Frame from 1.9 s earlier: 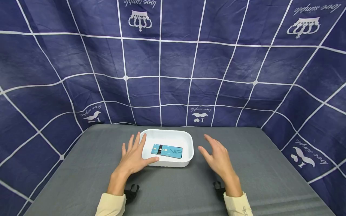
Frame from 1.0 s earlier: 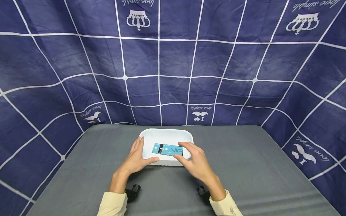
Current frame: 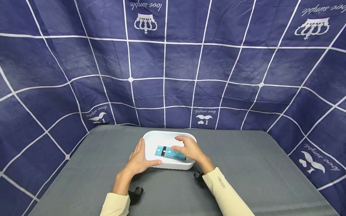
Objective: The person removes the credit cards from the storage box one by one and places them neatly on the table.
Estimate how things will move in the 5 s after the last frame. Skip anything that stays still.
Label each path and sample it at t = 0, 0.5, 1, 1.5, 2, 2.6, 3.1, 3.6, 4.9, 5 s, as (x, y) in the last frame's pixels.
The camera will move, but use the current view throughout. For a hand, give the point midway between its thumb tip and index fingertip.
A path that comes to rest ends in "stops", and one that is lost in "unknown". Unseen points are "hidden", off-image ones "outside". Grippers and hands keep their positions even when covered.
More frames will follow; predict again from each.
blue VIP credit card: (174, 154) (174, 154) (174, 154) (173, 152) (172, 153) (173, 152) (172, 151) (173, 147) stops
right hand: (171, 145) (169, 146) (168, 149) (169, 155) (171, 159) (171, 157) (169, 155) (169, 150) stops

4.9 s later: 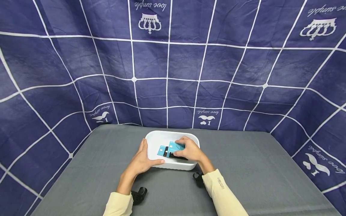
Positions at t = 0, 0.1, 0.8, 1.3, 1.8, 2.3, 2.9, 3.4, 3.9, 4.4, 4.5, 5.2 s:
blue VIP credit card: (177, 148) (176, 148) (195, 145) (214, 148) (212, 155) stops
right hand: (172, 150) (172, 150) (191, 147) (209, 151) (208, 158) (207, 157) (207, 158) (207, 157) (207, 157) (207, 157) (207, 157) (202, 143)

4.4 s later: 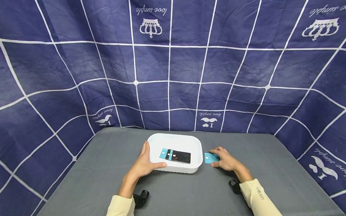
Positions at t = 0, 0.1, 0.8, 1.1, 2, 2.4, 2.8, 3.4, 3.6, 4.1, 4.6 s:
right hand: (209, 160) (209, 160) (204, 146) (197, 144) (174, 148) (174, 149) (173, 151) (171, 160) stops

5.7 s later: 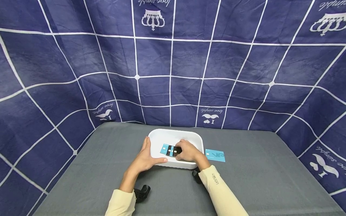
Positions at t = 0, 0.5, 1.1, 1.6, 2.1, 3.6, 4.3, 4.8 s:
black credit card: (179, 151) (179, 150) (179, 148) (179, 147) (180, 147) (200, 146) (215, 149) (224, 154)
right hand: (173, 156) (173, 156) (173, 152) (172, 150) (173, 149) (193, 149) (208, 153) (218, 156)

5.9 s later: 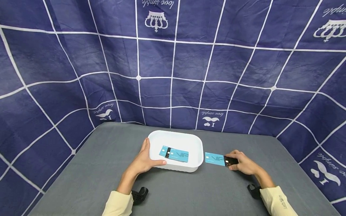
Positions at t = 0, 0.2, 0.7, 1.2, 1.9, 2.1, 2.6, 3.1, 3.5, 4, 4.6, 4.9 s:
right hand: (227, 164) (226, 164) (227, 164) (227, 163) (227, 163) (227, 162) (226, 158) (217, 151) (207, 147) (193, 151) (181, 145) (179, 142)

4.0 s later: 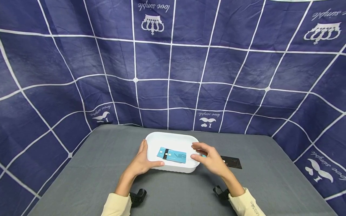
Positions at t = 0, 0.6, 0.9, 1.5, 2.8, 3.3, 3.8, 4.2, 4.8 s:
right hand: (190, 151) (179, 146) (176, 143) (169, 147) (167, 156) (168, 157) stops

